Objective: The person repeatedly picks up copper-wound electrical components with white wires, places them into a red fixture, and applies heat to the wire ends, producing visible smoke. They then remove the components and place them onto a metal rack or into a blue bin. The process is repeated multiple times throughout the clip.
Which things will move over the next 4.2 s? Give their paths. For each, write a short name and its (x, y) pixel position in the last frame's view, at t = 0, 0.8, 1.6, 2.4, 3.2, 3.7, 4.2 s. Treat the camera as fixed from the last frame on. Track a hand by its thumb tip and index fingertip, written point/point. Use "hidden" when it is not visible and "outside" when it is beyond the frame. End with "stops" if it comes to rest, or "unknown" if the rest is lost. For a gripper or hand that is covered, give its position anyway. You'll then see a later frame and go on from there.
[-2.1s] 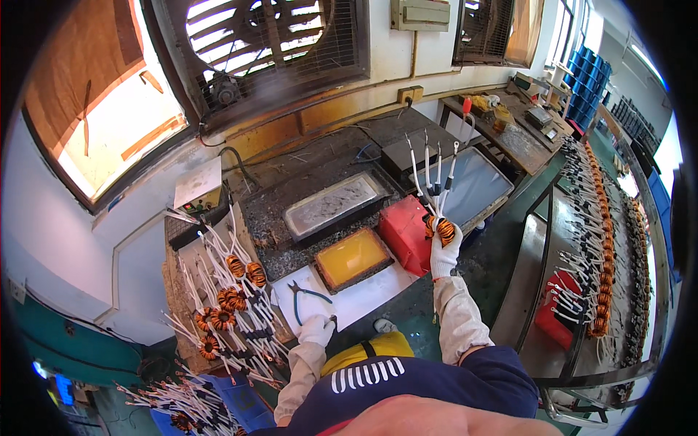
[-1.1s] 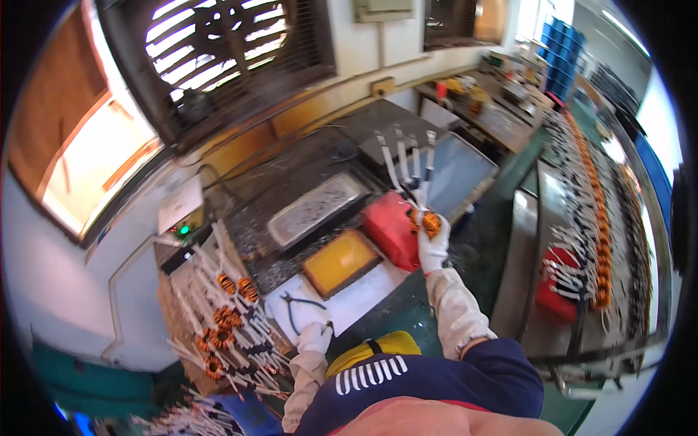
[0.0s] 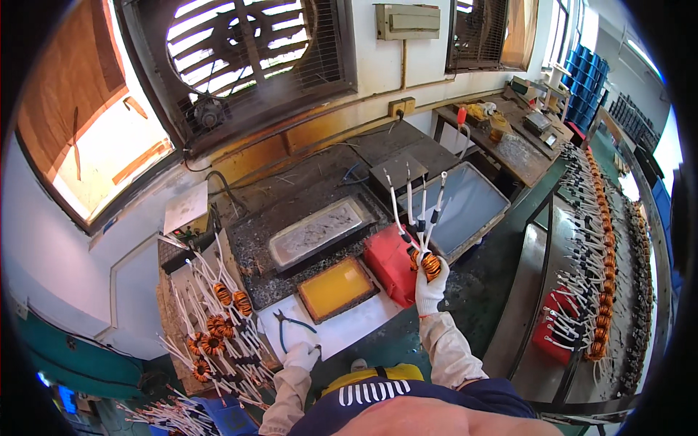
copper-wound toroidal coil with white leads: (426, 264) (450, 260) (498, 270) (589, 299) (596, 371) (598, 366) (600, 362)
left hand: (318, 350)/(311, 352) (316, 348)/(308, 352) (313, 348)/(305, 352) (346, 339)/(337, 339) (404, 340)/(396, 337) (400, 341)/(392, 339) (375, 350)/(366, 349)
right hand: (422, 267)/(440, 258) (435, 264)/(448, 254) (481, 271)/(490, 261) (582, 296)/(585, 287) (589, 365)/(593, 360) (585, 369)/(599, 364) (582, 368)/(599, 362)

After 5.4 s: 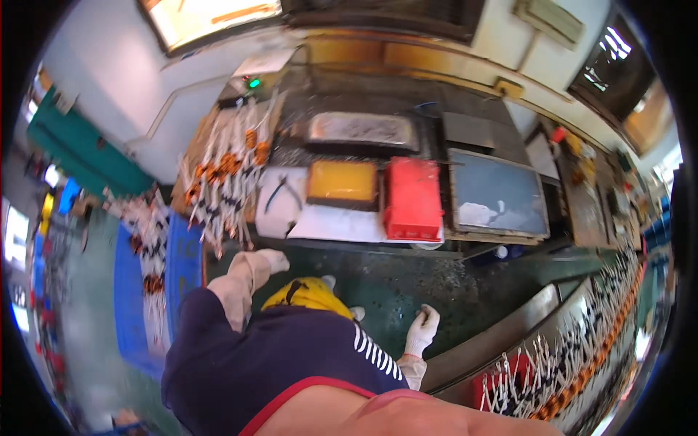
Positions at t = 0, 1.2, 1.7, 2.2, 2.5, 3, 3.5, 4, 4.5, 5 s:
copper-wound toroidal coil with white leads: (229, 165) (219, 165) (219, 162) (220, 162) (217, 164) (220, 163) (219, 161) (191, 141) (229, 165) (400, 204)
left hand: (283, 272)/(281, 269) (242, 179)/(228, 185) (246, 174)/(233, 185) (244, 175)/(231, 184) (243, 175)/(228, 184) (244, 176)/(233, 181) (235, 171)/(225, 175) (208, 170)/(206, 163) (269, 219)/(273, 194) (340, 234)/(347, 217)
right hand: (424, 312)/(423, 306) (370, 271)/(367, 265) (330, 244)/(328, 239) (320, 247)/(318, 242) (307, 244)/(305, 241) (302, 243)/(301, 239) (313, 247)/(311, 242) (283, 209)/(283, 196) (272, 212)/(264, 179) (403, 226)/(419, 209)

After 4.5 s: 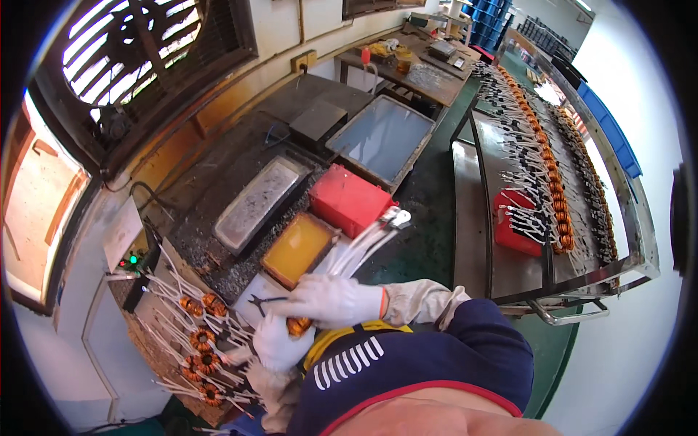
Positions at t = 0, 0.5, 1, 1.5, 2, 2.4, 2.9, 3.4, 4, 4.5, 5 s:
copper-wound toroidal coil with white leads: (297, 323) (381, 213) (371, 195) (371, 194) (371, 194) (369, 196) (370, 194) (362, 191) (362, 191) (361, 191) (356, 192)
left hand: (311, 325)/(294, 307) (377, 269)/(369, 255) (375, 253)/(369, 248) (323, 164)/(307, 171) (321, 165)/(319, 173) (299, 175)/(301, 177) (289, 158)/(297, 158) (286, 206)/(298, 205) (316, 240)/(319, 233) (322, 242)/(323, 235) (322, 245)/(323, 239)
right hand: (315, 317)/(282, 305) (384, 221)/(380, 200) (373, 200)/(372, 181) (373, 201)/(371, 181) (374, 202)/(373, 183) (373, 202)/(373, 182) (372, 202)/(369, 183) (368, 195)/(364, 176) (370, 191)/(356, 177) (371, 190)/(353, 180) (364, 189)/(346, 182)

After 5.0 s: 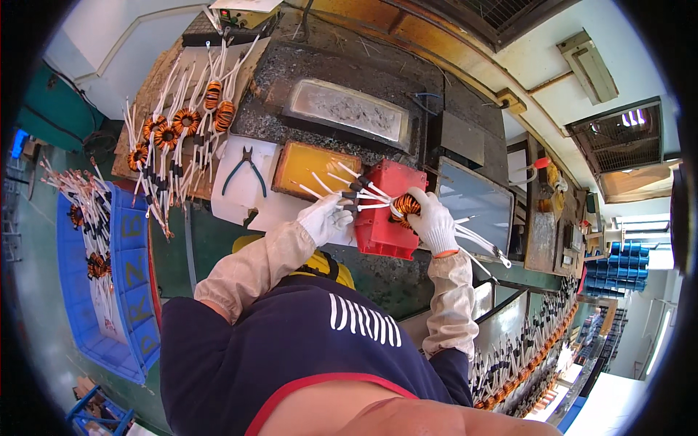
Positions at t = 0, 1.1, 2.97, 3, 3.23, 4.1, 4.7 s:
copper-wound toroidal coil with white leads: (406, 207) (408, 216) (407, 182) stops
left hand: (334, 196)/(341, 195) (336, 187)/(346, 193) (363, 135)/(367, 136) stops
right hand: (413, 214)/(411, 193) (413, 226)/(418, 202) (410, 189)/(423, 175) (410, 189)/(423, 175) (411, 188)/(423, 175) stops

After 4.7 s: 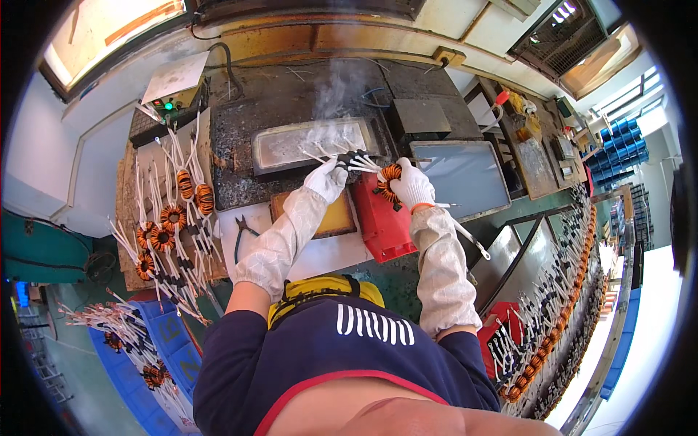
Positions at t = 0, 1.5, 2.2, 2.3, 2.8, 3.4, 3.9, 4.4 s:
copper-wound toroidal coil with white leads: (389, 178) (394, 187) (410, 209) (414, 208) (415, 226) stops
left hand: (332, 159)/(336, 159) (338, 164)/(342, 163) (353, 174)/(358, 170) (357, 172)/(362, 167) (389, 255)/(390, 238) stops
right hand: (396, 181)/(402, 164) (401, 192)/(407, 174) (414, 215)/(422, 197) (415, 216)/(425, 198) (408, 229)/(430, 220) (403, 231)/(427, 218) (407, 226)/(426, 216) (410, 225)/(427, 216)

